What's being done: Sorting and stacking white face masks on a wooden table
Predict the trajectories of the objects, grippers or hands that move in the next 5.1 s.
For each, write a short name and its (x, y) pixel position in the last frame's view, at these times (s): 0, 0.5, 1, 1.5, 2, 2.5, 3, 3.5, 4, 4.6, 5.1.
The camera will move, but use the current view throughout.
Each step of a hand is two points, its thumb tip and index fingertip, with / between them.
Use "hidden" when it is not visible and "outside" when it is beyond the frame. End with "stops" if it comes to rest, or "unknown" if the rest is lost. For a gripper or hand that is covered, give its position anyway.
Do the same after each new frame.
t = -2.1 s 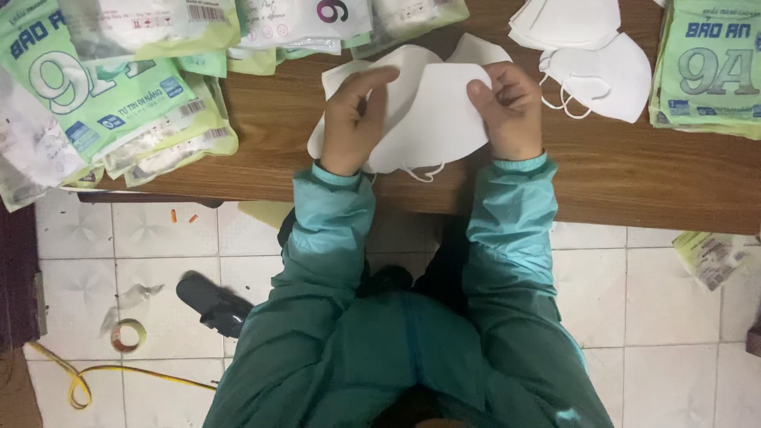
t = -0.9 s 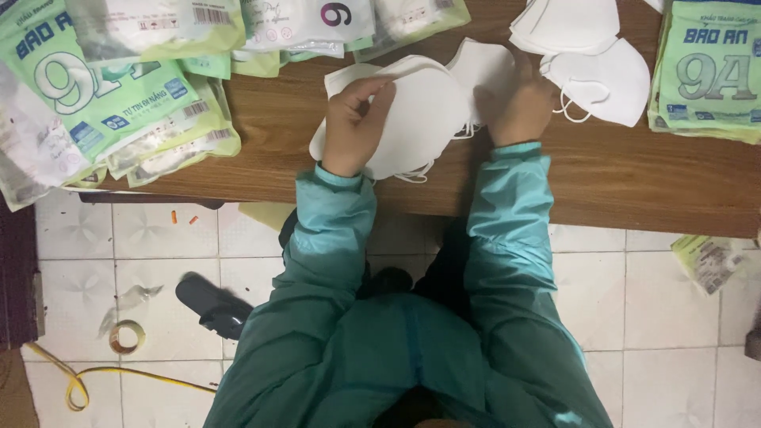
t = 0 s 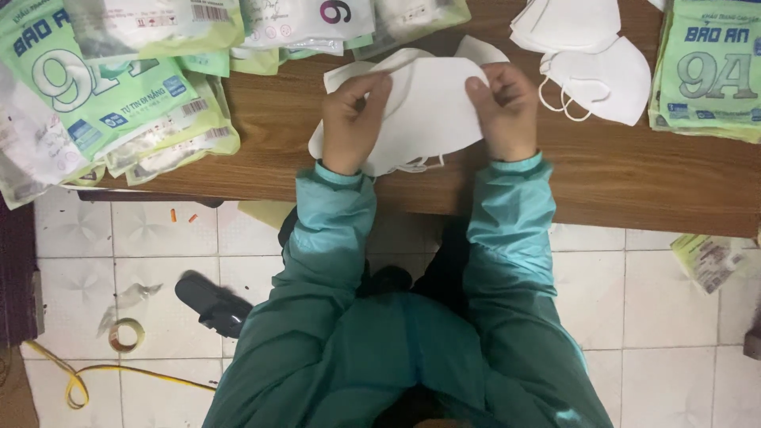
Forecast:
stack of white face masks: (398, 107) (413, 114) (418, 116) (424, 120) (404, 115) (402, 115) (399, 107) (395, 105) (421, 113) (425, 115) (388, 103)
white folded face mask: (480, 57) (480, 57) (480, 57) (480, 57) (480, 57) (475, 76) (491, 57) (428, 99) hidden hidden hidden
left hand: (386, 84)/(390, 75) (395, 87)/(402, 82) (395, 88)/(401, 84) (392, 86)/(399, 97) (388, 84)/(395, 79) (386, 84)/(392, 78) (371, 76)/(379, 79) (374, 75)/(383, 77) (387, 81)/(396, 74) (408, 98)/(421, 81) (360, 89)/(365, 61)
right hand: (470, 79)/(475, 80) (452, 86)/(458, 91) (451, 84)/(456, 83) (508, 88)/(511, 67) (484, 93)/(516, 69) (490, 91)/(506, 80) (535, 58)/(570, 39) (459, 85)/(475, 54) (439, 92)/(458, 58) (440, 90)/(451, 67) (466, 73)/(510, 29)

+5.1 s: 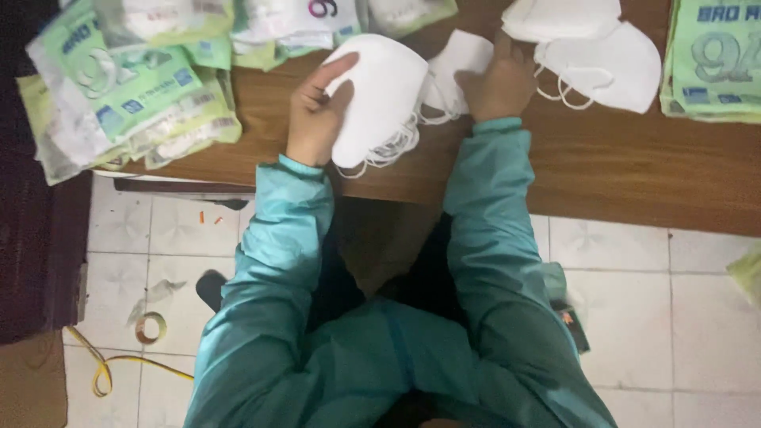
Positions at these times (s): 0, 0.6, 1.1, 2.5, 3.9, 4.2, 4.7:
stack of white face masks: (378, 97) (374, 96) (375, 106) (342, 89) (382, 105) (386, 103) (372, 93)
white folded face mask: (458, 69) (463, 70) (376, 110) hidden hidden hidden hidden
white folded face mask: hidden hidden (470, 69) (422, 82) (383, 106) (387, 103) hidden
left hand: (351, 86)/(353, 57) (344, 71)/(353, 54) (361, 78)/(367, 73) (302, 61)/(317, 63) (350, 72)/(344, 107) (358, 71)/(360, 100) (334, 68)/(344, 59)
right hand: (460, 74)/(500, 29) (517, 41)/(517, 39) (408, 75)/(416, 69) (455, 61)/(454, 52) (416, 70)/(424, 73) (413, 71)/(422, 69) (429, 83)/(456, 42)

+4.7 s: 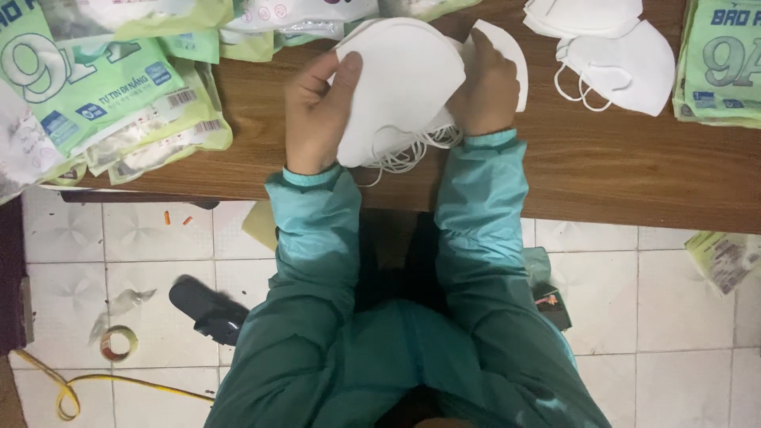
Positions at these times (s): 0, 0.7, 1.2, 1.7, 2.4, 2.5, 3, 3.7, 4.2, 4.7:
stack of white face masks: (395, 88) (394, 88) (393, 87) (393, 87) (369, 79) (377, 81) (404, 91) (395, 82) (395, 83) (391, 90)
white folded face mask: (497, 59) (497, 59) (497, 59) (491, 61) (484, 56) (459, 81) (409, 94) hidden hidden hidden
white folded face mask: hidden hidden hidden hidden hidden hidden (498, 59) (498, 59) (496, 59) (521, 31)
left hand: (354, 59)/(364, 47) (357, 55)/(371, 55) (357, 55)/(371, 54) (358, 57)/(372, 56) (335, 49)/(349, 65) (344, 52)/(356, 58) (371, 60)/(384, 55) (352, 51)/(364, 45) (355, 52)/(367, 41) (357, 57)/(363, 40)
right hand: (446, 73)/(477, 28) (453, 71)/(469, 37) (460, 73)/(472, 39) (456, 67)/(472, 49) (522, 45)/(549, 22) (484, 60)/(500, 24) (428, 73)/(437, 62) (469, 64)/(475, 48) (467, 70)/(468, 55) (571, 37)/(570, 42)

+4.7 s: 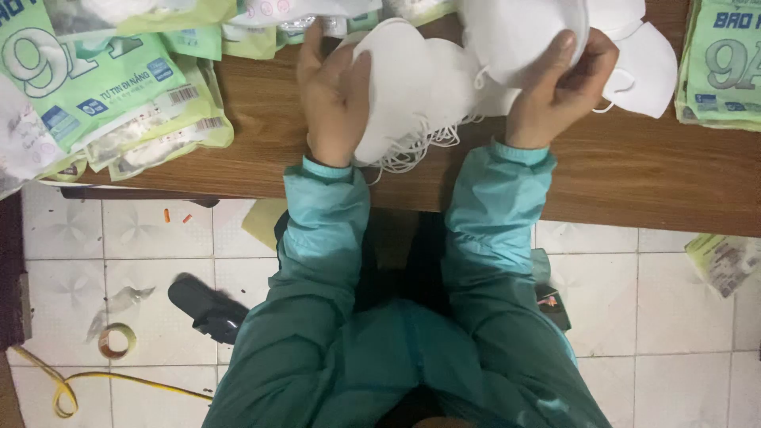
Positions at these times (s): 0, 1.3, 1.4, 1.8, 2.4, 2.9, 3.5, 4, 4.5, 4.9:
stack of white face masks: (392, 90) (392, 78) (392, 78) (394, 80) (384, 78) (408, 99) (347, 76) (372, 74) (373, 74) (407, 88)
white folded face mask: (523, 33) (395, 76) hidden hidden hidden hidden hidden hidden hidden hidden
white folded face mask: hidden (500, 61) (500, 61) (466, 71) (465, 79) (412, 99) hidden hidden hidden hidden
white folded face mask: hidden hidden hidden hidden hidden (500, 62) (500, 62) (462, 66) (460, 71) (412, 91)
left hand: (359, 58)/(364, 40) (348, 50)/(362, 43) (349, 50)/(364, 43) (353, 52)/(367, 49) (357, 56)/(368, 49) (386, 69)/(397, 65) (297, 42)/(304, 26) (317, 44)/(325, 26) (345, 51)/(351, 36) (373, 63)/(377, 46)
right hand: (573, 40)/(572, 44) (460, 75)/(473, 37) (466, 60)/(471, 46) (466, 57)/(474, 54) (519, 46)/(529, 47) (449, 60)/(456, 64) (445, 80)/(476, 45) (475, 55)/(487, 40) (509, 51)/(526, 45) (453, 62)/(459, 64)

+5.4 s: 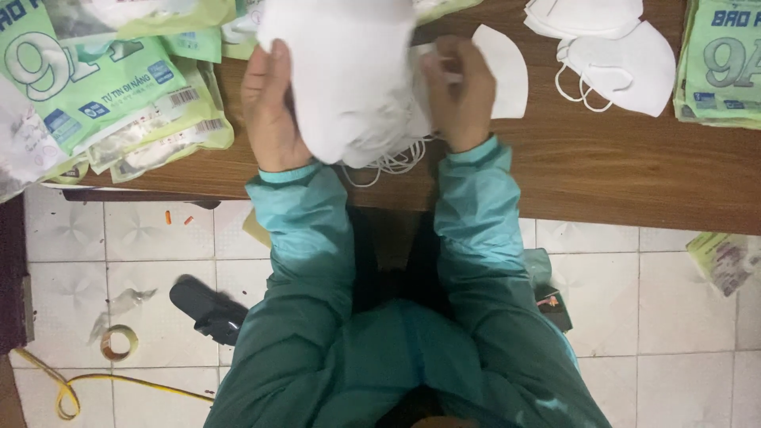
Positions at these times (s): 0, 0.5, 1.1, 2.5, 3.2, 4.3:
stack of white face masks: (342, 74) (319, 74) (371, 70) (385, 69) (375, 68) (374, 72)
white folded face mask: (497, 69) (497, 69) (465, 71) hidden hidden hidden
white folded face mask: hidden hidden hidden (485, 64) (455, 59) hidden
left hand: (281, 49)/(279, 23) (271, 46)/(273, 35) (323, 46)/(331, 39) (343, 50)/(348, 36) (333, 49)/(341, 40) (328, 50)/(320, 87)
right hand: (428, 57)/(436, 47) (394, 81)/(409, 50) (477, 65)/(481, 52) (455, 79)/(483, 28) (491, 44)/(501, 42) (478, 55)/(484, 49)

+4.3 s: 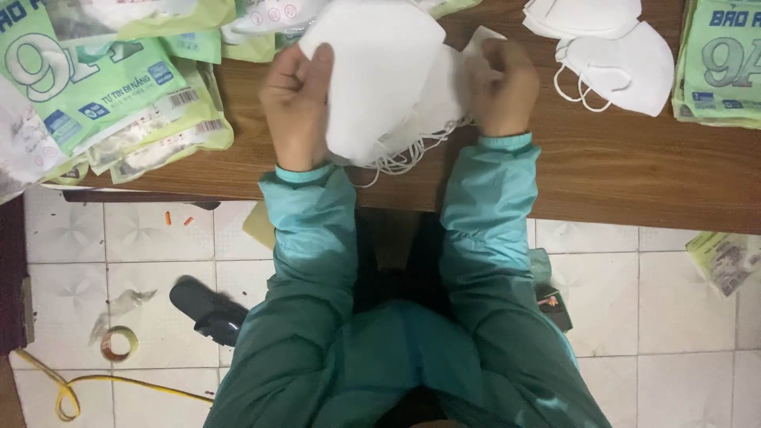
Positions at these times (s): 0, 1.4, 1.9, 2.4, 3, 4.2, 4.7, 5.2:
stack of white face masks: (372, 74) (368, 73) (396, 85) (362, 74) (385, 76) (404, 70) (401, 96) (428, 134)
white folded face mask: (480, 65) (453, 64) (399, 85) hidden hidden hidden hidden hidden
left hand: (326, 51)/(319, 88) (342, 55)/(341, 36) (364, 64)/(364, 47) (307, 50)/(309, 63) (335, 55)/(320, 25) (369, 68)/(390, 89) (364, 59)/(402, 88) (417, 114)/(421, 113)
right hand: (477, 56)/(483, 50) (510, 43)/(519, 46) (453, 56)/(460, 57) (438, 72)/(462, 50) (485, 40)/(478, 28) (417, 112)/(429, 70) (436, 93)/(440, 90) (445, 111)/(454, 55)

